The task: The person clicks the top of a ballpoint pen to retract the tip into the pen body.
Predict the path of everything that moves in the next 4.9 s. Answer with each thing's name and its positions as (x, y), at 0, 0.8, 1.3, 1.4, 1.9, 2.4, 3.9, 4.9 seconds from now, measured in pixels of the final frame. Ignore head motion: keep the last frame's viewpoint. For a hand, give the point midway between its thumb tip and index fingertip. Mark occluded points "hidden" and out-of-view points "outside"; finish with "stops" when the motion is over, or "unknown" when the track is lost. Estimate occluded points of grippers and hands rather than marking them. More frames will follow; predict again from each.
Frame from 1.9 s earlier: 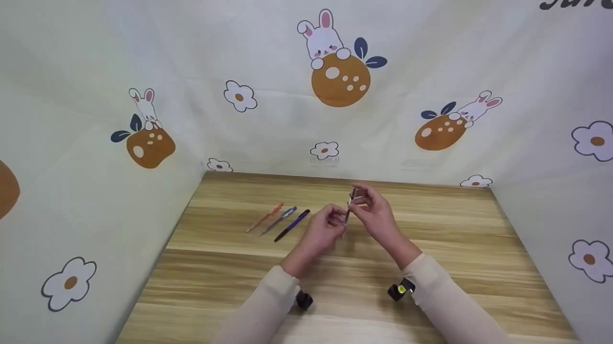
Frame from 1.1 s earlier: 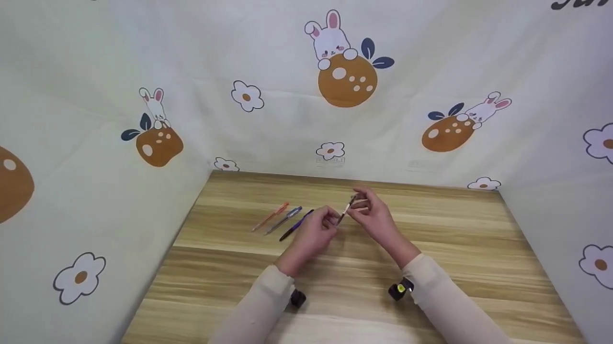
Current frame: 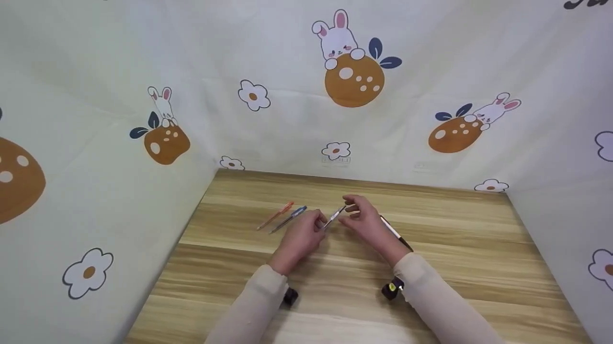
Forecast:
left hand: (320, 231) (311, 230) (311, 231) (311, 231) (313, 231) (312, 231) (344, 227) (356, 227)
right hand: (337, 211) (331, 212) (332, 212) (332, 212) (333, 212) (334, 211) (361, 223) (384, 232)

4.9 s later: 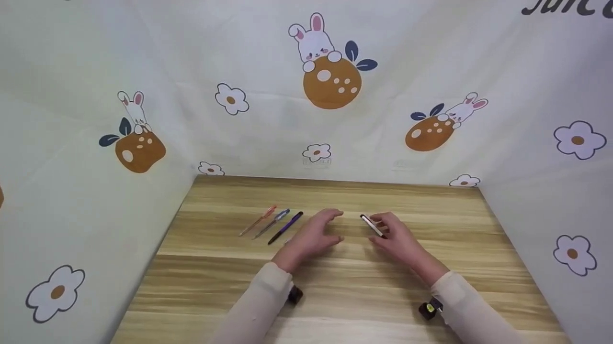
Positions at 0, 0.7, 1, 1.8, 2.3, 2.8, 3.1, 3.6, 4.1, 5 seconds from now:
white pen with black ends: (374, 227) (374, 227) (374, 227) (377, 230) (376, 230) (374, 230) (372, 227) (362, 223) (352, 223) (347, 226)
left hand: (340, 227) (348, 230) (349, 231) (347, 233) (346, 235) (345, 234) (342, 228) (343, 218) (342, 208) (345, 209)
right hand: (367, 230) (378, 234) (379, 235) (376, 236) (375, 238) (375, 237) (371, 234) (360, 232) (349, 233) (342, 238)

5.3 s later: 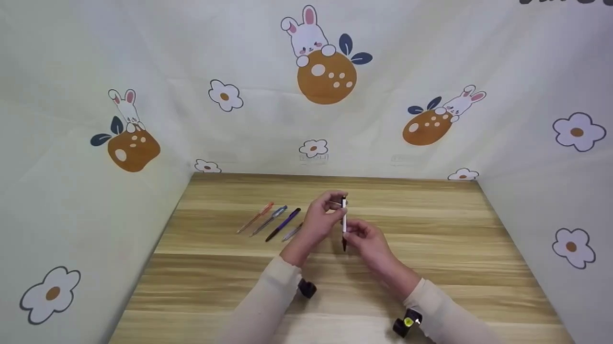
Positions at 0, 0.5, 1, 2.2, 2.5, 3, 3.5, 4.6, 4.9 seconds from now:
left hand: (343, 205) (343, 206) (342, 203) (341, 205) (338, 207) (331, 208) (323, 208) (313, 206) (313, 206)

